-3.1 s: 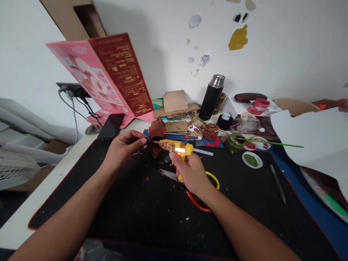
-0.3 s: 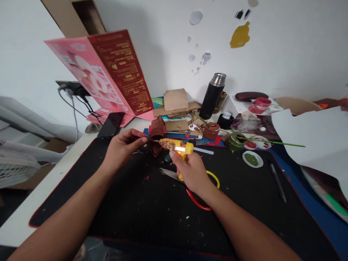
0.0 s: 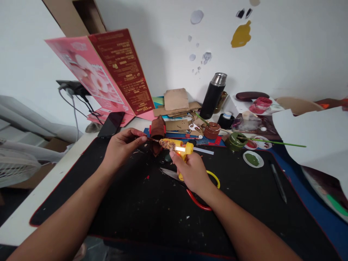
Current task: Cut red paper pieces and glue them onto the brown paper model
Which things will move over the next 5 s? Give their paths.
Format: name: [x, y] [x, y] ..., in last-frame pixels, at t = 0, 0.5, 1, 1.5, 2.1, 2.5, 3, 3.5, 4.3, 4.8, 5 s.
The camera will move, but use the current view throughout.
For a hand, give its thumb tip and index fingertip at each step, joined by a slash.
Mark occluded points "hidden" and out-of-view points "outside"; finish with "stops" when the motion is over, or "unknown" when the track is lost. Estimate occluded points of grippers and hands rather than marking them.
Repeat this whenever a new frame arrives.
yellow hot glue gun: [179, 148] [178, 148] [178, 148] [142, 172] [105, 179] [107, 184] stops
small thin brown stick: [153, 140] [151, 139] [144, 134] [101, 130] [102, 135] [129, 140] [155, 146] [165, 146] [167, 141] [163, 136] [161, 136]
left hand: [150, 138]/[144, 137] [148, 137]/[142, 136] [140, 133]/[135, 131] [96, 131]/[88, 128] [94, 135]/[93, 135] [120, 139]/[120, 140] [151, 143]/[150, 145] [164, 146]/[163, 148] [155, 130]/[156, 118] [154, 139]/[161, 118] [155, 139]/[160, 118]
right hand: [170, 151]/[177, 167] [170, 152]/[175, 167] [170, 152]/[173, 164] [141, 178]/[148, 174] [99, 195]/[116, 176] [139, 149]/[142, 152] [158, 148]/[159, 146] [165, 150]/[165, 149] [167, 143]/[169, 145] [165, 135]/[167, 138] [163, 134]/[165, 136]

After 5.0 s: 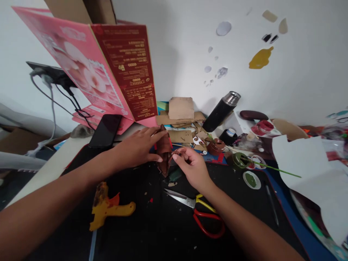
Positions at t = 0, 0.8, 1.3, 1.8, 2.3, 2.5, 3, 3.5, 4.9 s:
small thin brown stick: [171, 157] [167, 166] [168, 169] [168, 169] [167, 171] [167, 171] [167, 173] [167, 170] [168, 168]
left hand: [161, 155]/[168, 132] [160, 173]/[162, 171] [159, 173]/[160, 174] stops
right hand: [174, 155]/[174, 156] [169, 160]/[169, 162] [171, 163]/[170, 163] [172, 165]/[170, 164] [171, 168]/[170, 168] [172, 169]/[170, 170] [171, 172]/[169, 172] [171, 170]/[169, 168] [171, 169]/[169, 164]

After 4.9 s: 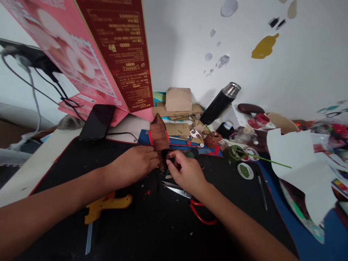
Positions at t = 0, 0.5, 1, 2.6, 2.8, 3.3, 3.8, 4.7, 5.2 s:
brown paper boat model: hidden hidden hidden [209, 161] [213, 163] [208, 174] [237, 159] [227, 158] [226, 157]
right hand: [169, 161]/[167, 157] [168, 163]/[167, 158] [175, 158]/[173, 160] [223, 149]/[196, 156] [234, 158]/[207, 158] [230, 175]/[204, 163] [258, 161]/[228, 158] [248, 163]/[221, 161] [245, 162]/[220, 161]

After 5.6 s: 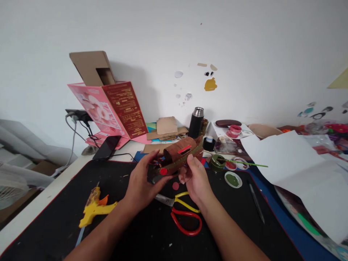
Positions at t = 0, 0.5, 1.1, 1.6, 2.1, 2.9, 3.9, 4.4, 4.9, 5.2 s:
brown paper boat model: [180, 154] [180, 153] [180, 154] [180, 155] [179, 155] [175, 154] [176, 155] [170, 161] [161, 167] [144, 152]
left hand: [169, 174]/[158, 150] [170, 176]/[158, 150] [169, 175]/[157, 150] [169, 175]/[154, 150] [165, 170]/[149, 145] [163, 170]/[154, 148] [149, 182]/[141, 143] [155, 166]/[154, 170] [151, 176]/[146, 175] [133, 164]/[129, 164]
right hand: [189, 153]/[183, 158] [189, 154]/[182, 158] [189, 154]/[182, 157] [188, 154]/[181, 156] [187, 154]/[183, 159] [184, 157]/[182, 162] [185, 157]/[182, 160] [179, 163]/[176, 166] [170, 170]/[166, 166] [167, 166]/[166, 162]

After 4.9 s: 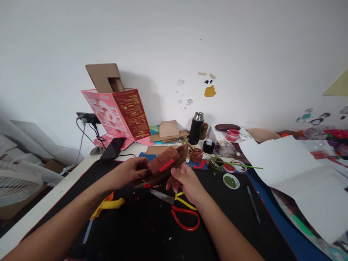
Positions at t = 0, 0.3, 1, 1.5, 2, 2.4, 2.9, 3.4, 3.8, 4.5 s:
yellow hot glue gun: [105, 204] [105, 204] [105, 204] [105, 204] [112, 203] [102, 194] [93, 178] [98, 189] stops
brown paper boat model: [163, 165] [148, 152] [155, 155] [154, 157] stops
left hand: [154, 173]/[149, 173] [137, 163]/[134, 163] [145, 161]/[142, 162] [146, 163]/[143, 159] [124, 206]/[128, 198] [117, 208]/[130, 204] [106, 190]/[119, 189] [134, 190]/[142, 184] [173, 184]/[174, 183] [178, 184]/[176, 183]
right hand: [171, 168]/[168, 165] [168, 165]/[167, 163] [166, 170]/[165, 174] [161, 179]/[160, 179] [159, 181]/[158, 183] [159, 181]/[158, 184] [165, 173]/[165, 177] [179, 159]/[179, 167] [186, 155]/[186, 168] [183, 156]/[183, 173]

